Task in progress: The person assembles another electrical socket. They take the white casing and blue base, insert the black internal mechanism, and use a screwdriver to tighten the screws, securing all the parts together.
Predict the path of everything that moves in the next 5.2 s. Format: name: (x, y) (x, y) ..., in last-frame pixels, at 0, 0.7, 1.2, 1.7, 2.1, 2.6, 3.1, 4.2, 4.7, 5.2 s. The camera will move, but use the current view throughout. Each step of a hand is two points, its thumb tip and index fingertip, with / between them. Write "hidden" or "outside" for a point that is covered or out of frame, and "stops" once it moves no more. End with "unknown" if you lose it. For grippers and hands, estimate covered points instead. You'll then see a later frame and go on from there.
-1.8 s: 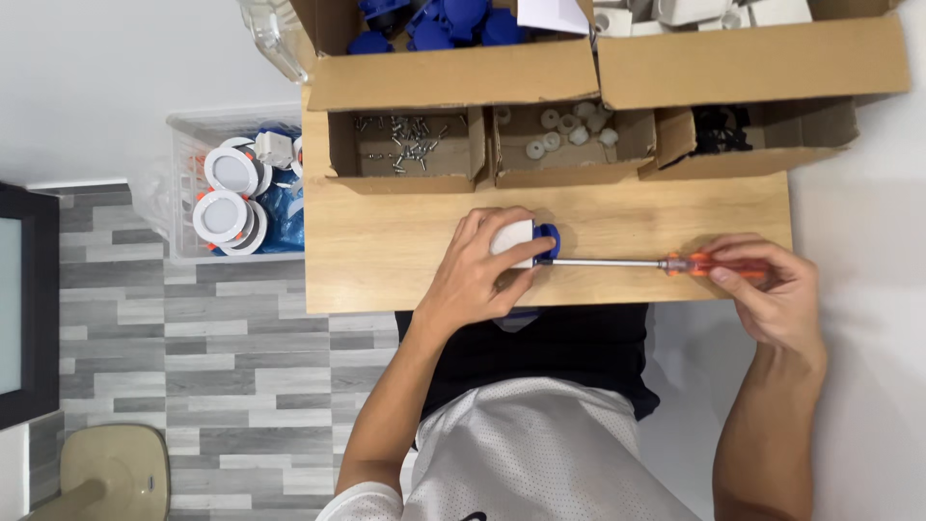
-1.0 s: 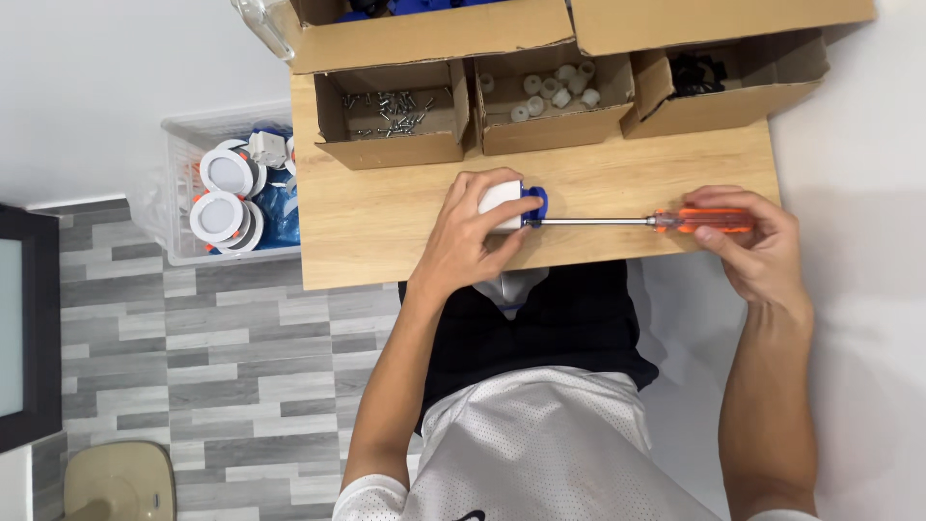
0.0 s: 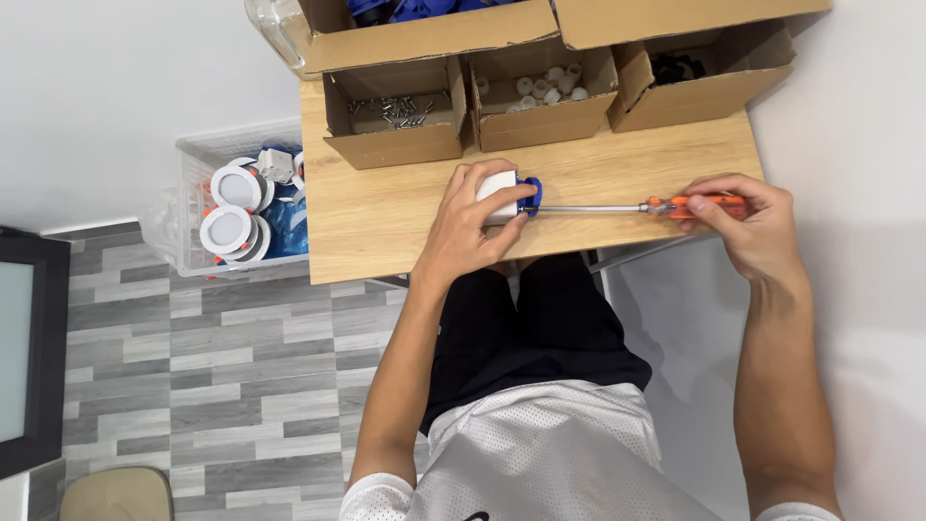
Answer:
orange-handled screwdriver: (641, 208) (641, 207) (640, 210) (641, 209) (642, 210) (647, 214) (645, 213) (665, 196) (661, 213) (649, 232)
white socket casing: (498, 197) (497, 197) (498, 197) (499, 198) (498, 197) (498, 198) (494, 202) (491, 200) (503, 213) (505, 221)
blue lidded socket with black insert: (530, 195) (530, 197) (531, 197) (530, 198) (530, 196) (530, 198) (520, 195) (520, 199) (527, 210) (528, 215)
left hand: (523, 213)/(534, 192) (524, 215)/(535, 191) (526, 214)/(535, 191) (518, 216)/(536, 191) (520, 215)/(534, 191) (523, 214)/(535, 193) (523, 209)/(527, 203) (524, 205)/(500, 156) (539, 233)/(513, 199) (539, 241)/(524, 219)
right hand: (691, 200)/(689, 195) (687, 210)/(689, 196) (691, 194)/(685, 197) (697, 204)/(684, 188) (696, 211)/(697, 204) (701, 227)/(710, 223) (704, 230)/(714, 223) (744, 201)/(747, 191) (744, 202)/(738, 200) (723, 224)/(720, 222)

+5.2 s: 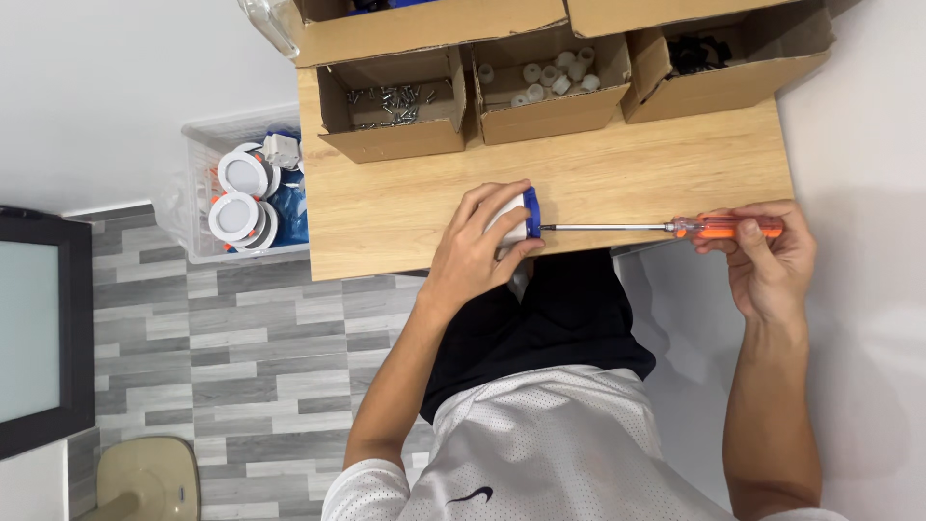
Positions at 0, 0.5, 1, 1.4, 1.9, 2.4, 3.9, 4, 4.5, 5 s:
orange-handled screwdriver: (663, 227) (661, 224) (657, 225) (653, 232) stops
left hand: (543, 240)/(528, 216) (540, 237)/(534, 216) (540, 237)/(535, 215) (540, 236)/(537, 216) (538, 237)/(537, 217) (538, 237)/(537, 220) (522, 238)/(534, 222) stops
right hand: (744, 222)/(740, 218) (737, 214)/(736, 213) (721, 207)/(722, 220) (723, 206)/(712, 240) (700, 254)/(714, 242) (701, 240)/(701, 224) (694, 241)/(702, 225) (697, 249)/(711, 230) (699, 231)/(705, 217) (705, 226)/(702, 220)

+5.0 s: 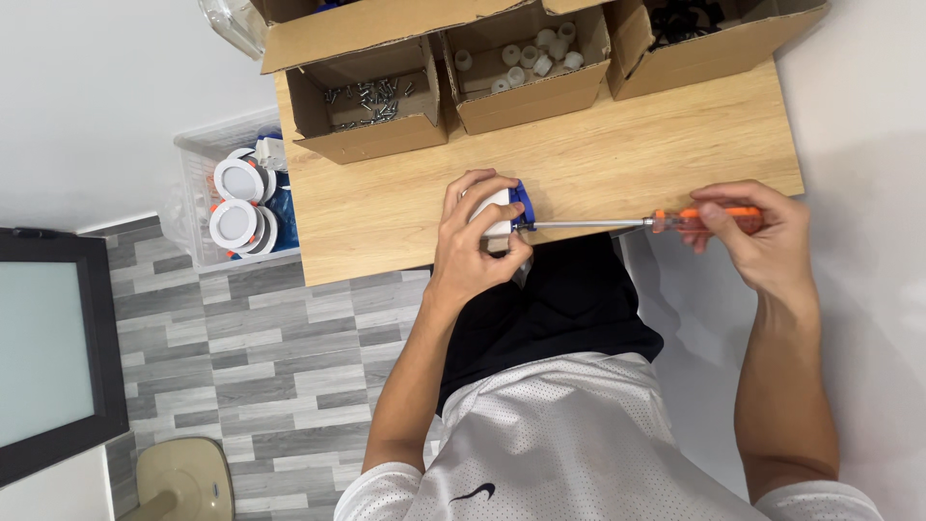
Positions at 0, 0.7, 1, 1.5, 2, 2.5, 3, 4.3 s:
orange-handled screwdriver: (645, 221) (646, 219) (649, 218) (653, 215) (656, 212) (686, 187) (634, 175) (608, 159)
white socket casing: (492, 213) (492, 213) (491, 212) (492, 213) (491, 211) (492, 213) (490, 212) (516, 222)
left hand: (511, 231)/(519, 214) (512, 229)/(519, 215) (512, 229)/(519, 214) (516, 226)/(520, 213) (517, 227)/(520, 225) (514, 203)/(510, 202) (390, 91)/(371, 116) (542, 256)/(542, 187)
right hand: (701, 204)/(698, 198) (695, 237)/(707, 175) (705, 217)/(712, 199) (707, 228)/(724, 221) (716, 219)/(722, 206) (748, 200)/(759, 192) (681, 191)/(692, 158) (545, 238)/(549, 193)

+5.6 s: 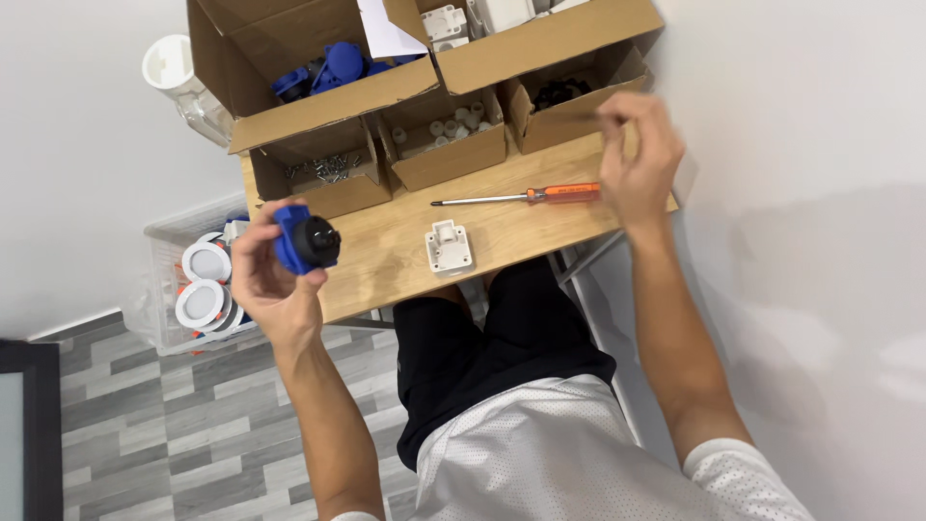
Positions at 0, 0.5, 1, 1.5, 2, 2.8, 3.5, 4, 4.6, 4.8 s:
orange-handled screwdriver: (521, 197) (521, 197) (524, 198) (532, 260) (503, 306) (506, 312) (509, 316) (496, 328) (484, 334) (486, 341)
blue lidded socket with black insert: (305, 240) (347, 255) (373, 252) (395, 264) (405, 288) (413, 288) (393, 290) (399, 294) (403, 290) (408, 291)
left hand: (322, 275)/(279, 234) (306, 274)/(331, 237) (326, 254)/(366, 225) (351, 251)/(393, 234) (368, 262)/(414, 260) (375, 259)/(423, 265) (356, 259)/(403, 267) (363, 263)/(414, 272) (371, 258)/(420, 271) (376, 256)/(424, 271)
right hand: (614, 117)/(603, 114) (582, 88)/(578, 81) (498, 206)/(493, 199) (520, 261)/(499, 251) (499, 299)/(465, 293) (498, 303)/(463, 298) (493, 309)/(470, 294) (489, 318)/(456, 309) (472, 322)/(441, 310) (485, 328)/(451, 318)

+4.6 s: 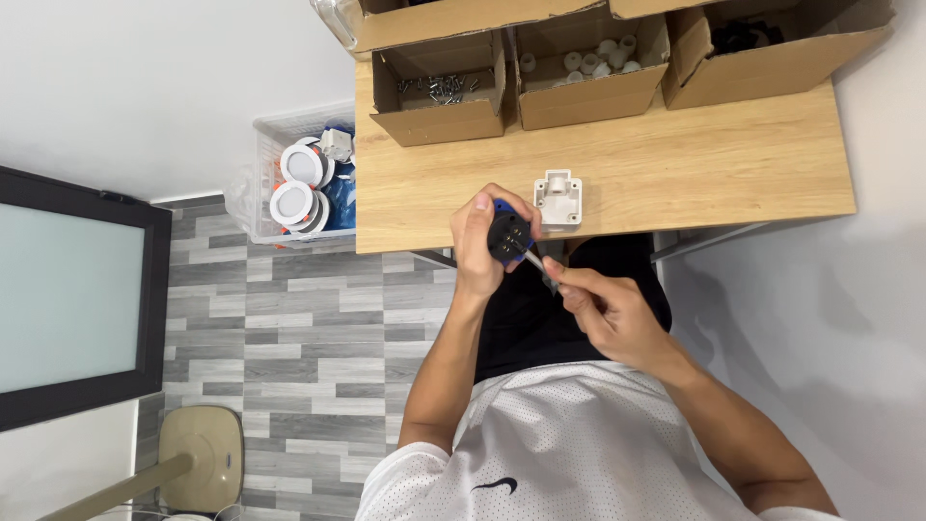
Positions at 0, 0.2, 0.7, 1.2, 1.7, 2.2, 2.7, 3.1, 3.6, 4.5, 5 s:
orange-handled screwdriver: (579, 301) (578, 308) (598, 296) (587, 296) (578, 295) (702, 199) (674, 161) (667, 157) stops
blue lidded socket with black insert: (508, 234) (513, 237) (489, 226) (506, 230) (510, 221) (371, 195) (385, 191) (422, 151) (481, 151) (548, 175) (547, 167)
left hand: (483, 193)/(529, 219) (489, 192)/(534, 219) (457, 186)/(504, 206) (477, 187)/(524, 211) (487, 180)/(531, 204) (318, 187)/(362, 159) (433, 228)/(355, 138) (465, 193)/(395, 86) (445, 130)/(490, 112) (506, 145)/(557, 145) (502, 137)/(552, 146)
right hand: (566, 285)/(538, 265) (577, 294)/(545, 275) (586, 289)/(563, 268) (582, 281)/(546, 262) (563, 282)/(537, 260) (672, 184)/(662, 165) (636, 161)/(633, 157) (631, 157)/(629, 155) (633, 157)/(635, 142) (575, 135)/(572, 131) (582, 61)/(582, 114)

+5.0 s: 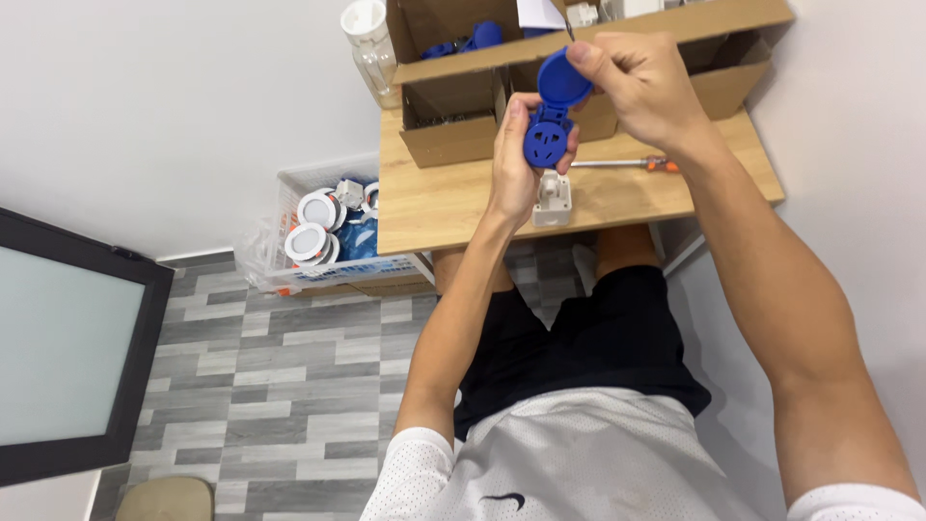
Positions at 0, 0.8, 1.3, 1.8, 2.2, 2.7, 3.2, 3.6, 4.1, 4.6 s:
blue lidded socket with black insert: (551, 127) (524, 43) outside outside outside outside outside outside outside outside
left hand: (519, 101)/(554, 113) (483, 20)/(527, 0) outside outside outside outside outside outside outside outside
right hand: (572, 45)/(573, 92) (521, 90)/(544, 17) outside outside outside outside outside outside outside (540, 179)/(513, 165)

